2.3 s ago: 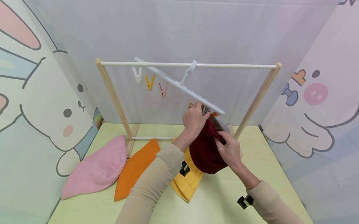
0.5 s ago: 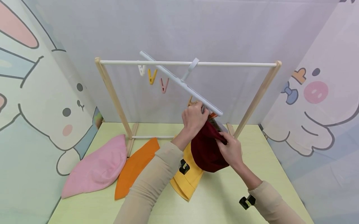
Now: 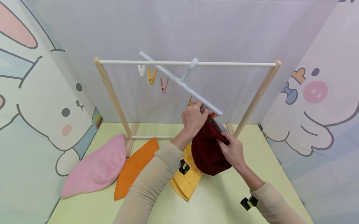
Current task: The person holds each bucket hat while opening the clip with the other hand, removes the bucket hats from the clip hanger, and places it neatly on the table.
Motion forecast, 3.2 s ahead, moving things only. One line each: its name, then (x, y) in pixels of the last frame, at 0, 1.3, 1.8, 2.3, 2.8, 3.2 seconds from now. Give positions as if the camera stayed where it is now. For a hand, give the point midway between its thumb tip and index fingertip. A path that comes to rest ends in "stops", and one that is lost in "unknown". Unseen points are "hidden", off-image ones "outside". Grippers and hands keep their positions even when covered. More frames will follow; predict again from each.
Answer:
dark red bucket hat: (207, 151) (217, 157) (220, 161) (222, 162) (224, 166) (224, 169)
pale blue clip hanger: (182, 84) (177, 86) stops
right hand: (220, 139) (227, 144) (229, 147) (231, 149) (232, 150) (230, 152)

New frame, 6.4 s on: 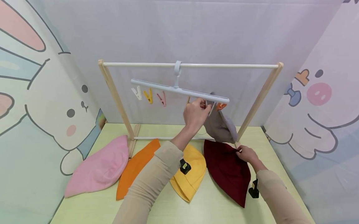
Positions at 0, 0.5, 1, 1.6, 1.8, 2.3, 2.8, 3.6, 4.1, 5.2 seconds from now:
dark red bucket hat: (228, 170) (225, 177) stops
gray bucket hat: (220, 126) (220, 126) (220, 126) (220, 126) (220, 126) (220, 126) (220, 126) (220, 126) (207, 139) (209, 143)
right hand: (240, 154) (239, 154) (240, 151) (239, 144) (238, 142) (233, 137) (227, 134) (217, 138) (217, 136) (221, 137)

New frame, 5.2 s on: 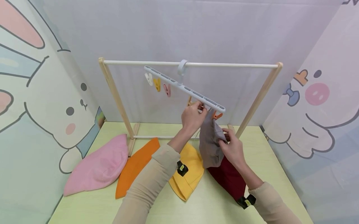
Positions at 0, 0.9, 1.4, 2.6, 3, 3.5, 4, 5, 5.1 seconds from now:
gray bucket hat: (211, 142) (214, 142) (215, 147) (214, 154) (213, 155) (212, 157) (213, 157) (221, 154) (221, 153)
left hand: (205, 107) (203, 110) (209, 115) (215, 121) stops
right hand: (222, 136) (224, 136) (222, 138) (220, 141) (219, 142) (218, 142) (219, 143) (229, 143) (230, 143)

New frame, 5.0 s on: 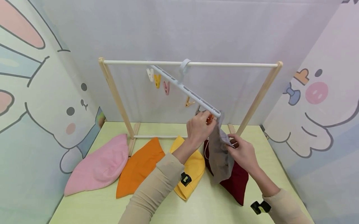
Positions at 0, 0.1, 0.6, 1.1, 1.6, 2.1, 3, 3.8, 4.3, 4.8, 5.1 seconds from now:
gray bucket hat: (220, 153) (221, 152) (231, 150) (241, 149) (252, 149) (261, 152) (265, 161) (263, 165) (257, 155) (256, 153) (263, 160)
right hand: (229, 143) (230, 142) (240, 141) (250, 141) (263, 140) (272, 142) (274, 147) (265, 151) (260, 153) (260, 156) (259, 158)

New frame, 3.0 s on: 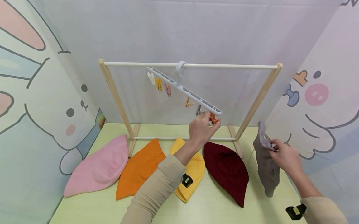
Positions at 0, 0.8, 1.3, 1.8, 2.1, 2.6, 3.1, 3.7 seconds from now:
gray bucket hat: (266, 162) (263, 166) (257, 156) (257, 154) (264, 161) (270, 167) (271, 168) (272, 170)
right hand: (274, 148) (266, 152) (261, 154) (261, 157) (260, 159) (256, 162) (254, 165) (255, 158)

